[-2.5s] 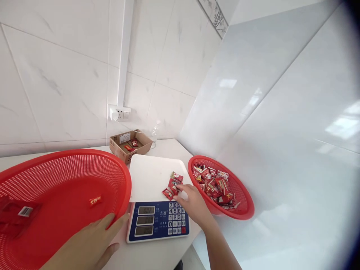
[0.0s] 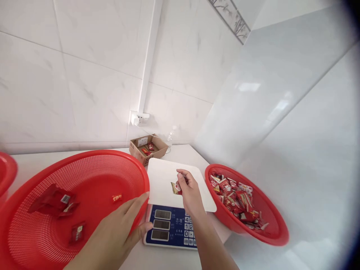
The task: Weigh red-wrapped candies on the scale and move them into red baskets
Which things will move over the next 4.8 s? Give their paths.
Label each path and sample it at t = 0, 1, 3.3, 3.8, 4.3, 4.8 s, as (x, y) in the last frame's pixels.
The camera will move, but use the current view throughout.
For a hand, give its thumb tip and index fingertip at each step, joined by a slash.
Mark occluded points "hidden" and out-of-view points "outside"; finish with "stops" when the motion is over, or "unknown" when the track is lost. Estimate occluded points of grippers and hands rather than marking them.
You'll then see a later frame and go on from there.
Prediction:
red and gold wrapped candy: (177, 187) (131, 192) hidden (95, 216) stops
red and white candy packet with cartoon couple: hidden hidden hidden (219, 185) (165, 183) (165, 183)
red candy packet with gold label: hidden hidden hidden (215, 187) (181, 178) (186, 180)
red candy packet with round emblem: hidden hidden hidden (224, 180) (191, 169) (196, 171)
right hand: (179, 173)/(175, 171) (135, 193)/(137, 172) (231, 206)/(220, 197) (221, 186)/(213, 175) (184, 176)/(182, 166) (192, 173)/(187, 168)

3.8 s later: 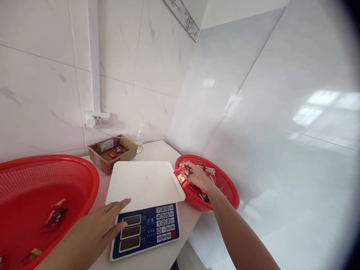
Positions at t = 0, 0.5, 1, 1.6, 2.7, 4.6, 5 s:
red and white candy packet with cartoon couple: (181, 176) (137, 195) stops
red candy packet with gold label: (182, 178) (147, 179) (142, 179) stops
small red wrapped candy: hidden (151, 188) (146, 197) stops
red candy packet with round emblem: (186, 171) (155, 167) (162, 168) hidden (162, 194) (159, 198) (159, 198)
left hand: (122, 219)/(128, 200) (118, 218)/(126, 197) (115, 219)/(124, 198) (116, 221)/(124, 200) (114, 226)/(124, 204) (114, 222)/(123, 199) (113, 221)/(122, 199)
right hand: (187, 176)/(180, 168) (152, 175)/(149, 165) (161, 170)/(156, 166) (152, 192)/(148, 186) (162, 191)/(160, 185) (189, 192)/(187, 194) unknown

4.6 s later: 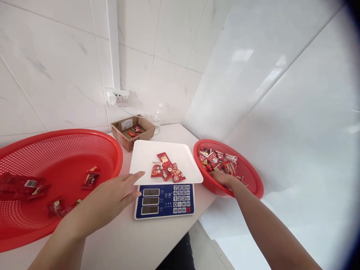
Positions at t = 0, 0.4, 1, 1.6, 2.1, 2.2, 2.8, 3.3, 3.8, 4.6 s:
small dark red candy: hidden hidden hidden hidden (181, 157) (187, 158) (185, 172) (189, 178) (187, 176) (184, 170)

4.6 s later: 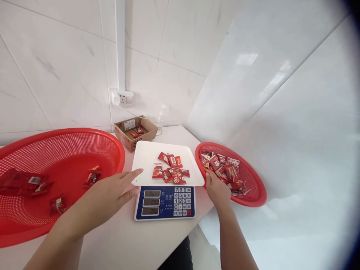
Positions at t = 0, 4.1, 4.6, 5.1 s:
red and white candy packet with cartoon couple: (158, 172) (158, 172) (158, 172) (168, 161)

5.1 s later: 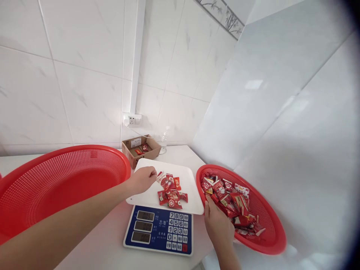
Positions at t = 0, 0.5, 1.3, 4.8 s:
red and white candy packet with cartoon couple: (165, 181) (169, 201) (155, 199) (188, 198)
left hand: (159, 176)/(155, 180) (156, 199)/(153, 207) (144, 192)/(139, 205) unknown
right hand: (209, 203)/(208, 196) (181, 198)/(172, 193) (160, 197)/(160, 207) (196, 199)/(197, 209)

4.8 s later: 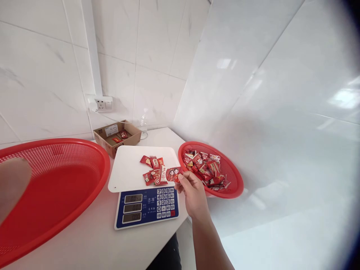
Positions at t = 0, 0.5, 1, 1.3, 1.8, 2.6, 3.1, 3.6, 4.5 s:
red and white candy packet with cartoon couple: (171, 174) (171, 175) (158, 176) (148, 179) (142, 181) (140, 184) (138, 182) (145, 180) (143, 186)
right hand: (178, 173)/(179, 181) (178, 174)/(178, 181) (166, 175)/(166, 183) (153, 181)/(150, 180) (148, 183)/(139, 181) (140, 187)/(140, 185) (140, 185)/(142, 180) (150, 184)/(145, 185) (148, 183)/(148, 184)

